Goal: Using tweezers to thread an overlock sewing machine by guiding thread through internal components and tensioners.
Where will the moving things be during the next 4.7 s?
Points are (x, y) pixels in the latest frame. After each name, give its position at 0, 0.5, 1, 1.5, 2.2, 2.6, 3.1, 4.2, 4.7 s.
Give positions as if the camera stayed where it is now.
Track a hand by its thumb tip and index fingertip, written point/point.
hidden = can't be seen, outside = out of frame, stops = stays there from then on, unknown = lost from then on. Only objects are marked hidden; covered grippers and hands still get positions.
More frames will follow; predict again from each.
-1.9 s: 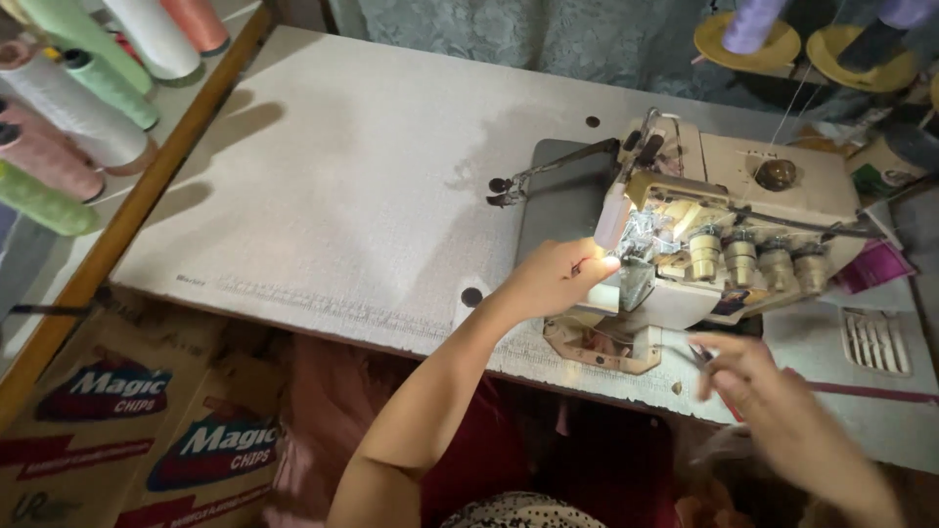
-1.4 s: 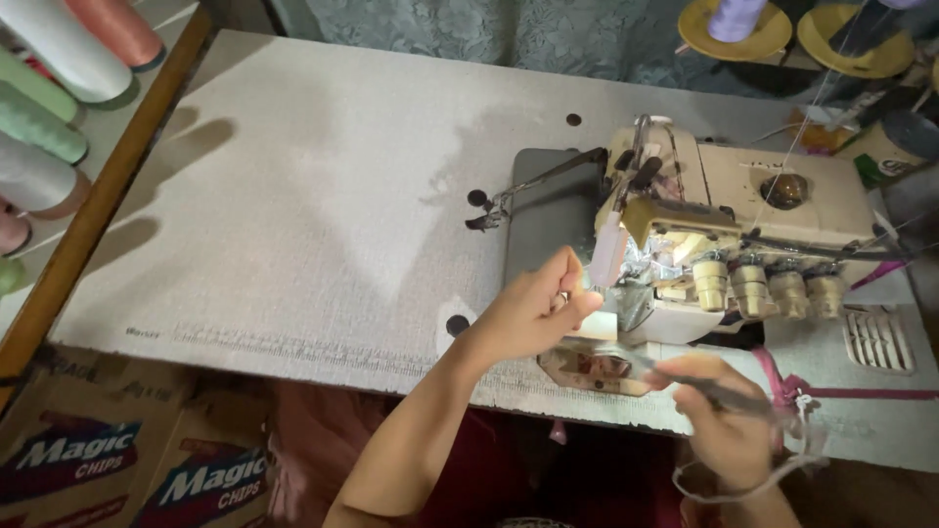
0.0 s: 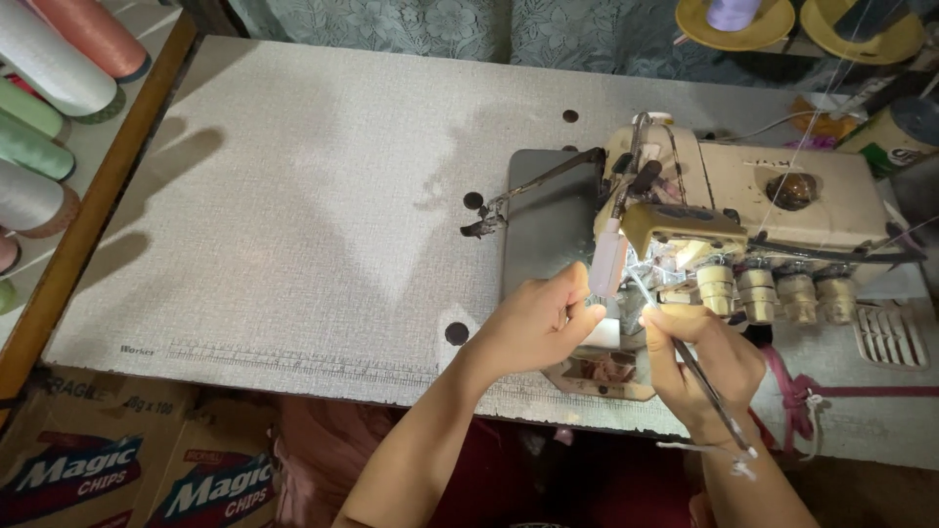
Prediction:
metal tweezers with white cord: (690, 362) (688, 362) (696, 365) (678, 369) (719, 398) (719, 389) (740, 413) (690, 362) (698, 338)
left hand: (601, 310)/(563, 308) (585, 302)/(561, 308) (588, 310)/(570, 310) (588, 312)/(574, 308) (592, 306)/(571, 301) (588, 311)/(561, 307) (584, 309)/(564, 306) (583, 304)/(560, 296) (592, 306)/(565, 293)
right hand: (656, 313)/(657, 319) (649, 313)/(655, 320) (674, 301)/(666, 323) (637, 319)/(640, 336) (688, 323)/(681, 340) (695, 344)/(692, 355) (715, 346)/(702, 355) (668, 326)/(689, 309) (691, 292)/(697, 303)

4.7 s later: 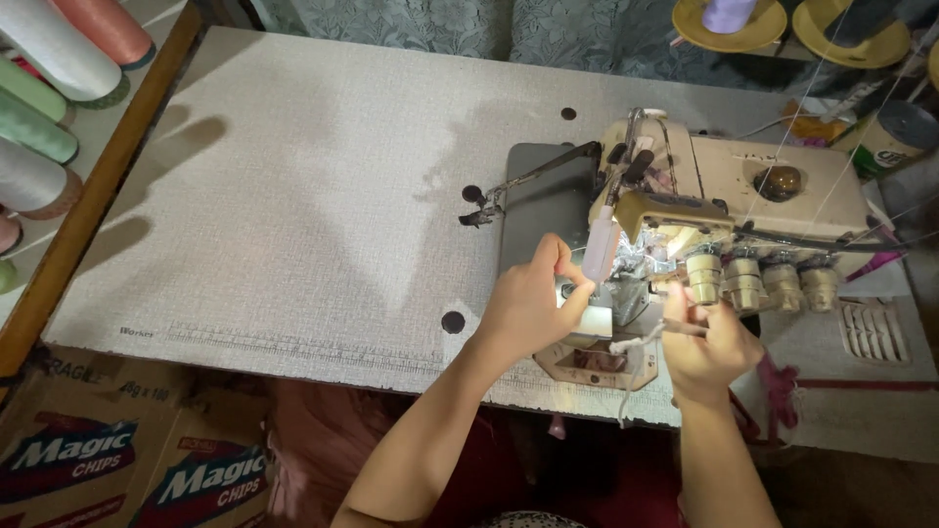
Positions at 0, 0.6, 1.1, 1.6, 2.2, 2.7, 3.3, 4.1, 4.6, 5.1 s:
metal tweezers with white cord: (690, 330) (730, 349) (761, 363) (779, 374) (778, 372) (762, 376) (758, 371) stops
thin white sewing thread: (634, 282) (689, 296) (721, 311) (731, 321) (735, 322) (593, 283) (602, 288) stops
left hand: (587, 293)/(561, 280) (572, 283)/(562, 281) (571, 285)/(564, 282) (574, 283)/(561, 286) (577, 298)/(574, 288) (580, 316)/(549, 315) (563, 307)/(566, 329) (605, 301)/(566, 318) (568, 321)/(569, 333) (570, 333)/(571, 347)
right hand: (683, 285)/(689, 296) (740, 308)/(727, 315) (767, 316)/(760, 328) (774, 319)/(779, 339) (774, 323)/(780, 341) (758, 325)/(756, 355) (754, 325)/(758, 342) (759, 321)/(772, 335) stops

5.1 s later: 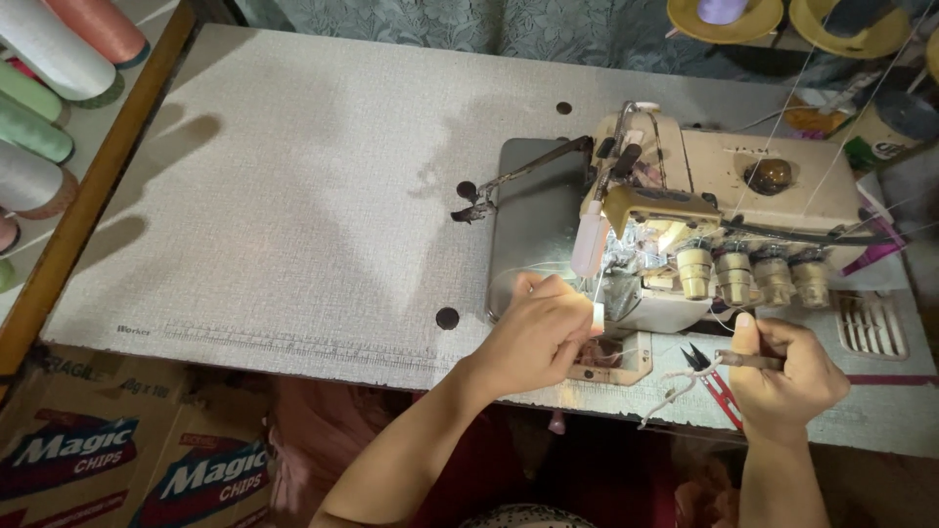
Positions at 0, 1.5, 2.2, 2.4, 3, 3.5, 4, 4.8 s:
metal tweezers with white cord: (753, 361) (743, 359) (730, 364) (724, 404) (627, 324) (620, 414) (628, 389) (620, 439)
thin white sewing thread: (596, 290) (582, 339) (576, 345) (578, 344) (572, 352) (576, 353) (581, 346) (580, 361)
left hand: (563, 328)/(563, 342) (578, 417)/(538, 423) (563, 433)/(531, 436) (568, 427)/(554, 441) (549, 424)/(553, 450) (575, 465)/(535, 458) (569, 447)/(554, 462) (552, 376)/(561, 354)
right hand: (749, 317)/(764, 325) (737, 315)/(755, 323) (722, 318)/(734, 322) (702, 367)/(691, 382) (589, 318)/(585, 330) (580, 389)/(576, 393) (575, 387)/(578, 403) (560, 427)/(573, 442)

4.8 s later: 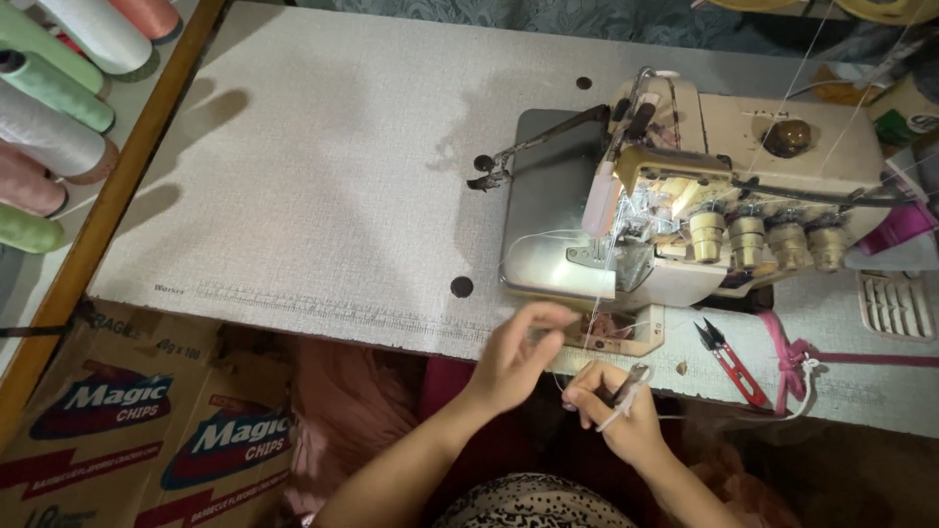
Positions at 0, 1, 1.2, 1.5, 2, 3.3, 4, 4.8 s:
metal tweezers with white cord: (624, 390) (724, 383) (747, 360) (885, 350) (880, 319) (900, 353) stops
thin white sewing thread: (590, 327) (582, 296) (583, 301) (581, 308) (590, 317) (580, 327) (595, 315) hidden
left hand: (561, 337)/(571, 317) (569, 322)/(543, 352) (572, 322)/(545, 355) (570, 333)/(541, 361) (573, 363)/(545, 390) (561, 366)/(539, 403) (604, 368)/(592, 387) (607, 296)/(635, 290)
right hand: (569, 389)/(580, 404) (712, 355)/(721, 395) (725, 356)/(734, 351) (875, 341)/(888, 338) (872, 336)/(891, 311) (594, 349)/(597, 342) (637, 347)/(639, 329) (602, 383)/(614, 342)

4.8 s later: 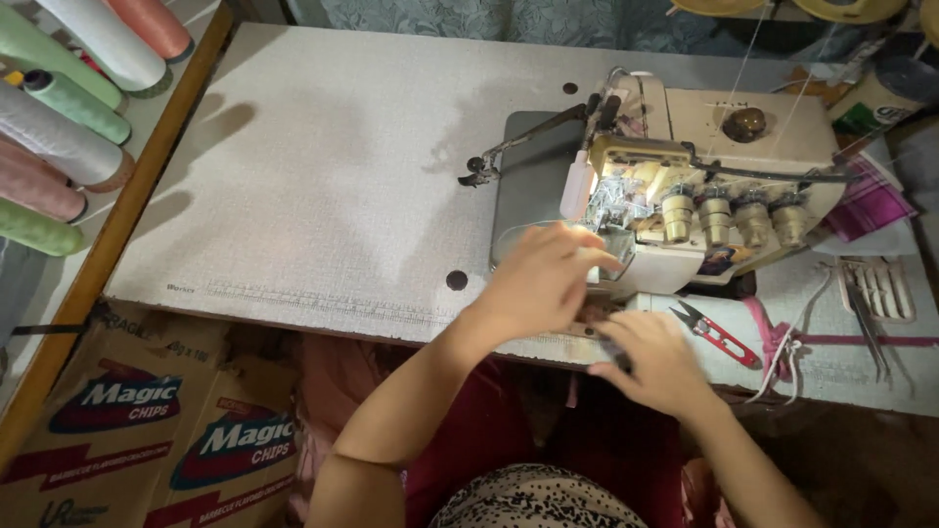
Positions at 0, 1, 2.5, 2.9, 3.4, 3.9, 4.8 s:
metal tweezers with white cord: (864, 323) (864, 323) (864, 323) (864, 323) (864, 323) (864, 323) (931, 332)
thin white sewing thread: hidden (600, 284) (593, 278) (587, 276) (597, 266) (596, 275) (592, 261)
left hand: (584, 276)/(610, 269) (561, 299)/(595, 294) (601, 324)/(587, 278) (606, 316)/(585, 265) (612, 326)/(607, 287) (615, 321)/(612, 314) (588, 297)/(591, 307)
right hand: (589, 366)/(599, 327) (597, 339)/(597, 348) outside (671, 384)/(658, 351) (607, 325)/(600, 321) (601, 319)/(627, 338) (916, 334)/(932, 354)

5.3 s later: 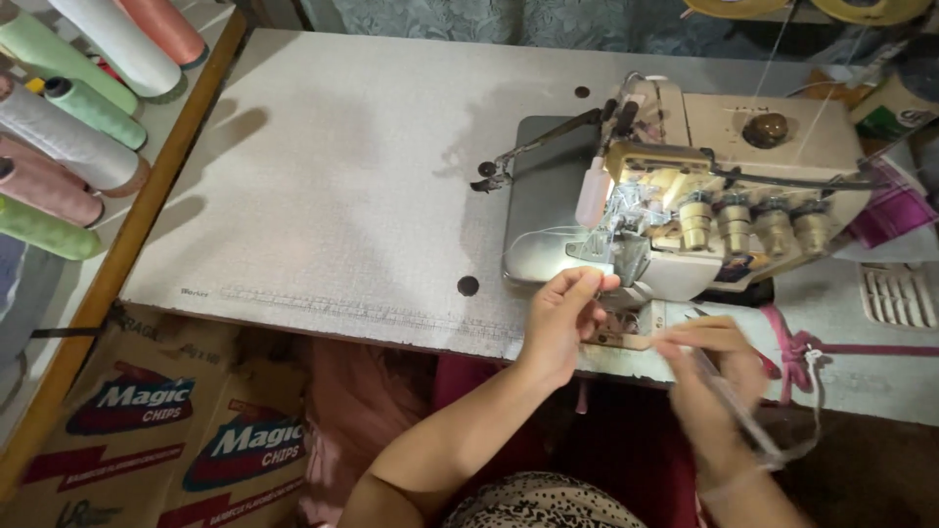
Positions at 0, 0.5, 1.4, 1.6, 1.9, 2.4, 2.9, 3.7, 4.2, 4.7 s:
metal tweezers with white cord: (731, 400) (639, 347) (625, 341) (629, 348) (645, 331) (627, 298) (620, 293) stops
thin white sewing thread: (609, 257) (600, 257) (592, 255) (596, 257) (602, 252) (610, 231) stops
left hand: (597, 278)/(604, 280) (590, 266)/(594, 277) (584, 269)/(594, 280) (583, 269)/(594, 275) (558, 282)/(557, 261) (583, 201)/(588, 204) (581, 206)/(591, 211) stops
right hand: (663, 334)/(680, 341) (606, 312)/(630, 328) (600, 305)/(620, 324) (601, 304)/(620, 324) (611, 279)/(626, 305) (614, 251)/(618, 277) (610, 248)/(613, 273) (609, 250)/(615, 274) (612, 259)/(617, 276) (614, 257)/(616, 280)

